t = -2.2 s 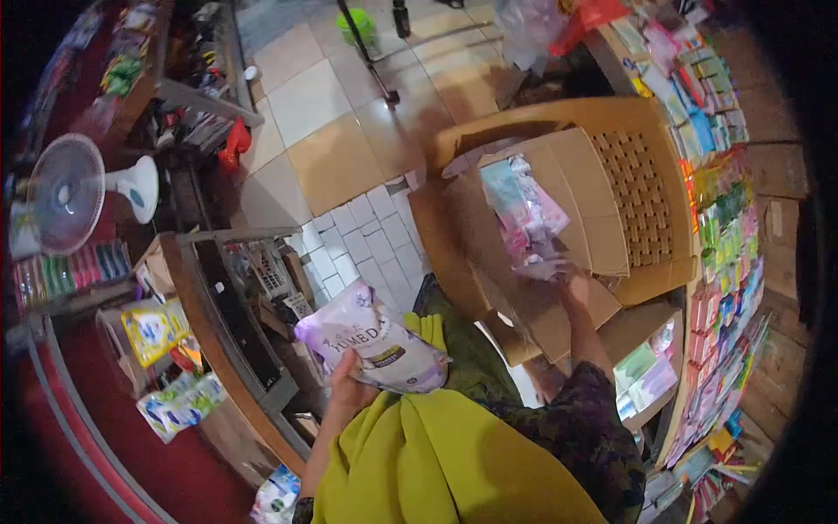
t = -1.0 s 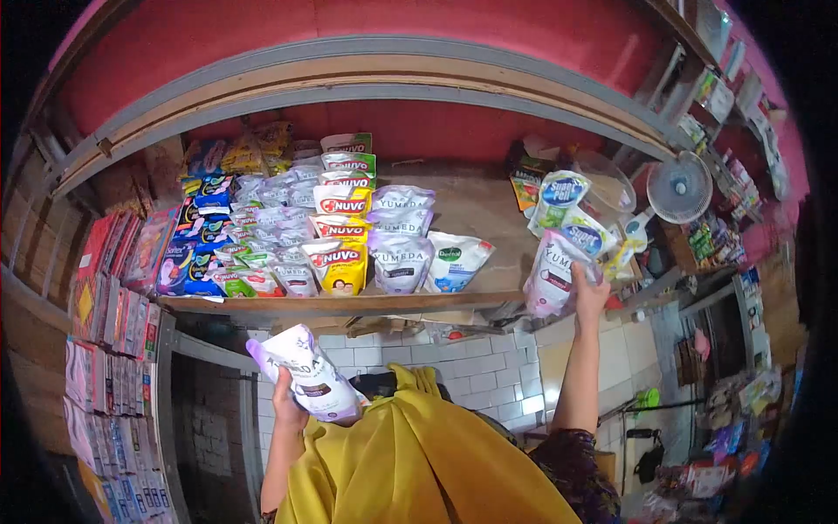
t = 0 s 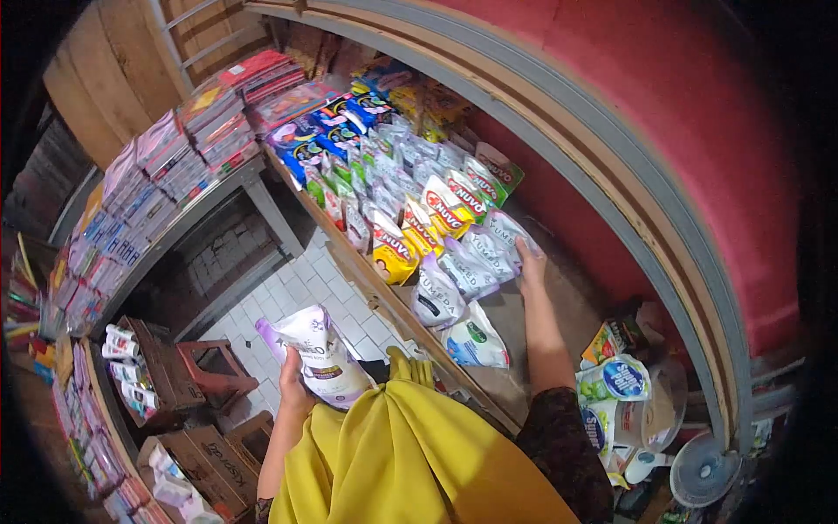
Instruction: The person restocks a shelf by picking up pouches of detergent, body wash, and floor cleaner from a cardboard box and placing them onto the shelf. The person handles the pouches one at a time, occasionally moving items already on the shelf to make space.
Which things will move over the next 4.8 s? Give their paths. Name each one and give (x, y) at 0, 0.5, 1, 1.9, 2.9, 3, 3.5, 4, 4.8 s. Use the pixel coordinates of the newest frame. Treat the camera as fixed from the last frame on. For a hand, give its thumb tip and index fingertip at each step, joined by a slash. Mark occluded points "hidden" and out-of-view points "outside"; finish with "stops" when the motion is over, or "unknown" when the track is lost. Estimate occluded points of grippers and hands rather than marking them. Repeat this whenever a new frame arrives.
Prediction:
white and purple Yumeda pouch: (318, 356) (361, 346) (492, 367) (545, 227) (521, 223) (521, 223) (521, 223) (521, 223) hidden
left hand: (287, 347)/(313, 334) (332, 333)/(357, 323) (476, 339)/(492, 341) (373, 341)/(397, 325) (364, 331)/(390, 319) (373, 322)/(399, 314) (437, 365)/(449, 371) outside/(383, 520) outside
right hand: (517, 238)/(518, 235) (530, 274)/(546, 247) (523, 374)/(524, 364) (559, 231)/(557, 232) (539, 264)/(548, 252) (551, 287)/(557, 275) (505, 506)/(512, 498) outside outside

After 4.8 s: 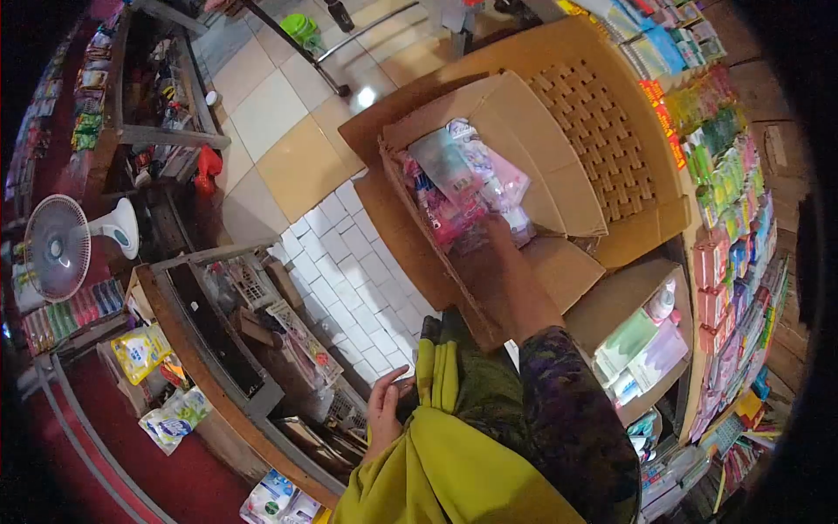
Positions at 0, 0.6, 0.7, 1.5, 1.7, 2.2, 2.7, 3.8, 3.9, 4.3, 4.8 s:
white and purple Yumeda pouch: (511, 216) (511, 216) (511, 216) (509, 214) (508, 223) (505, 227) (503, 222) (391, 328) (378, 332) (359, 365) (338, 415)
pink pouch with heart: (505, 177) (505, 177) (505, 177) (505, 177) (505, 177) (505, 177) (505, 177) (507, 177) (507, 179) (506, 187) (529, 182)
left hand: (392, 385)/(400, 370) (392, 375)/(399, 362) (395, 374)/(401, 362) (395, 370)/(403, 358) (399, 366)/(406, 356) (405, 360)/(412, 350) (414, 361)/(421, 352) (379, 333)/(392, 324) (363, 341)/(379, 331) (352, 378)/(359, 366) (331, 426)/(340, 407)
right hand: (479, 215)/(483, 215) (483, 221)/(487, 217) (483, 217)/(489, 214) (495, 210)/(499, 212) (509, 220)/(521, 212) (512, 225)/(521, 207) (512, 230)/(521, 208) (504, 191)/(506, 166) (507, 177)/(511, 154) (503, 172)/(507, 161) (537, 157)/(540, 153)

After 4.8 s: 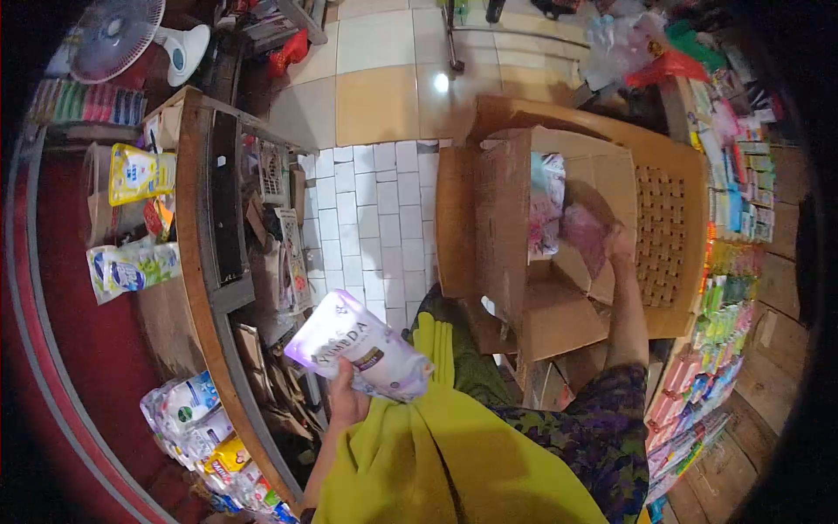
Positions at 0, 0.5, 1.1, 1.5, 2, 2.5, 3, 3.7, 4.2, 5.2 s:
white and purple Yumeda pouch: (357, 348) (253, 440) (255, 495) (239, 485) (229, 475) (224, 467) (128, 459) (147, 438) (160, 434) (146, 436)
pink pouch with heart: (585, 237) (549, 287) (173, 362) (170, 368) (170, 373) (170, 362) (169, 359) stops
left hand: (340, 358)/(352, 341) (254, 445)/(254, 419) (261, 501)/(258, 486) (247, 493)/(246, 482) (238, 487)/(240, 476) (232, 477)/(234, 467) (146, 439)/(147, 428) (225, 464)/(222, 459) (207, 451)/(201, 445) (263, 428)/(267, 415)
right hand: (609, 223)/(610, 222) (582, 301)/(579, 256) (134, 368)/(132, 358) (130, 364)/(129, 354) (133, 366)/(142, 365) (148, 365)/(155, 356) (120, 439)/(115, 438) (139, 410)/(137, 407) (156, 409)/(155, 403) (317, 412)/(317, 394)

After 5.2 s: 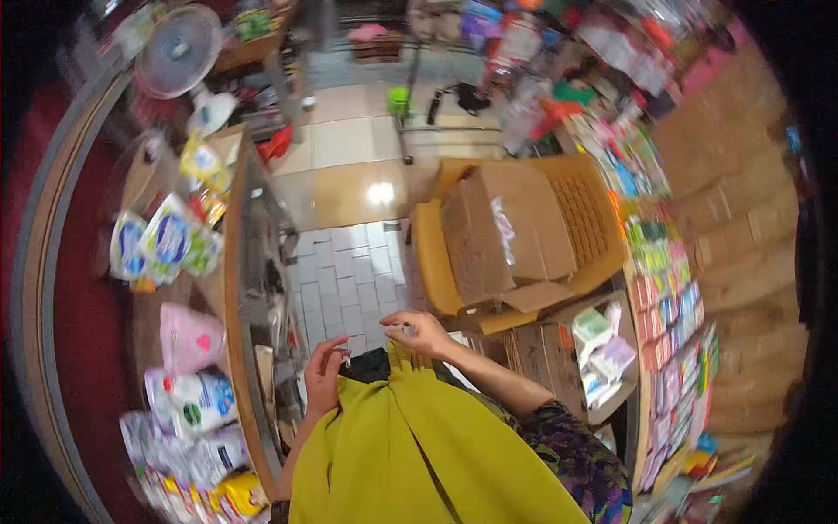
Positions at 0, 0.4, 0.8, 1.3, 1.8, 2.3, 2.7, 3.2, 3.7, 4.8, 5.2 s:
white and purple Yumeda pouch: hidden hidden (513, 245) (507, 249) (526, 241) (521, 225) (482, 245) (467, 272) (463, 279) (335, 377) (259, 311)
white and purple Yumeda pouch: hidden hidden hidden hidden hidden hidden hidden hidden (519, 262) (288, 390) (241, 350)
left hand: (339, 353)/(342, 339) (468, 286)/(469, 280) (515, 271)/(513, 269) (509, 275)/(504, 276) (518, 263)/(514, 267) (506, 220)/(505, 227) (471, 244)/(471, 251) (455, 273)/(455, 283) (448, 279)/(451, 284) (273, 406)/(276, 381) (242, 364)/(246, 354)
right hand: (389, 335)/(385, 322) (531, 255)/(527, 251) (515, 261)/(515, 262) (507, 267)/(507, 271) (531, 244)/(530, 248) (544, 259)/(537, 261) (513, 261)/(512, 264) (499, 269)/(499, 274) (528, 258)/(528, 263) (370, 357)/(362, 345) (262, 325)/(237, 315)

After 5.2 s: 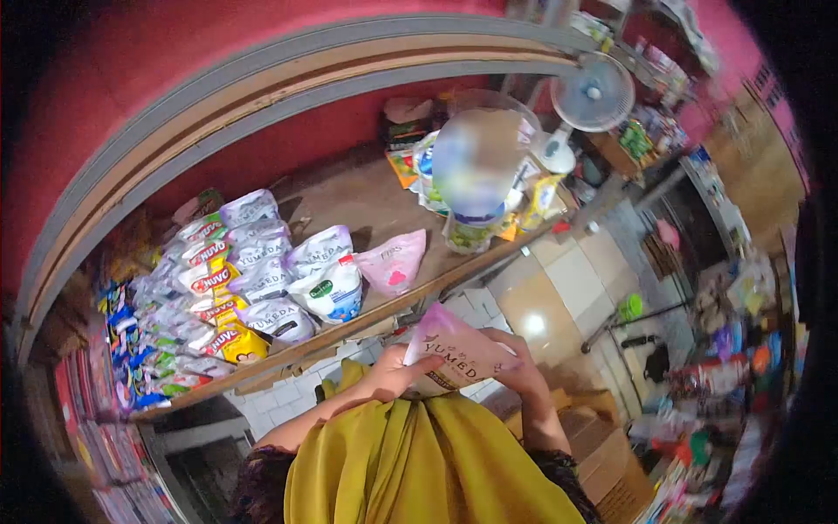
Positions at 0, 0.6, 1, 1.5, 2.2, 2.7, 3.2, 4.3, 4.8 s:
white and purple Yumeda pouch: (487, 356) (365, 171) (305, 214) (310, 225) (310, 225) (310, 225) (310, 225) (310, 225) hidden
white and purple Yumeda pouch: (445, 354) (362, 363) (358, 392) (354, 348) (411, 168) (293, 196) (301, 199) (301, 199) hidden
left hand: (438, 364)/(442, 358) (361, 374)/(352, 367) (358, 405)/(358, 399) (354, 367)/(356, 363) (396, 303)/(383, 283) (371, 385)/(361, 371) (341, 382)/(334, 368) (492, 450)/(500, 449) (547, 490)/(547, 490)
right hand: (478, 366)/(475, 337) (373, 157)/(375, 156) (316, 211)/(312, 207) (344, 204)/(330, 178) (430, 135)/(424, 127) (301, 181)/(300, 177) (307, 195)/(297, 180) (518, 483)/(524, 476) (569, 518)/(570, 512)

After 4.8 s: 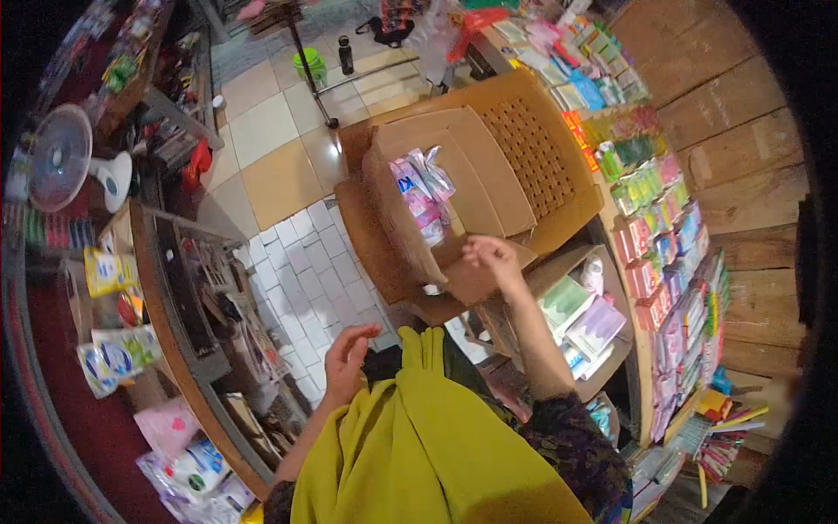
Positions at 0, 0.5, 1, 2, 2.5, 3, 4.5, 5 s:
white and purple Yumeda pouch: hidden hidden hidden (474, 218) (418, 231) (365, 303) (295, 452) outside
pale pink pouch: hidden (445, 158) (445, 158) (445, 158) (445, 158) (425, 166) (388, 248) (136, 467)
left hand: (363, 339)/(371, 329) (410, 288)/(412, 284) (418, 283)/(419, 283) (437, 262)/(435, 260) (394, 231)/(410, 236) (357, 305)/(358, 311) (304, 461)/(290, 448) outside
right hand: (477, 248)/(471, 241) (445, 227)/(446, 228) (446, 219)/(449, 222) (488, 231)/(481, 235) (473, 259)/(459, 260) (415, 161)/(418, 154) (379, 217)/(397, 212) (93, 458)/(94, 456)

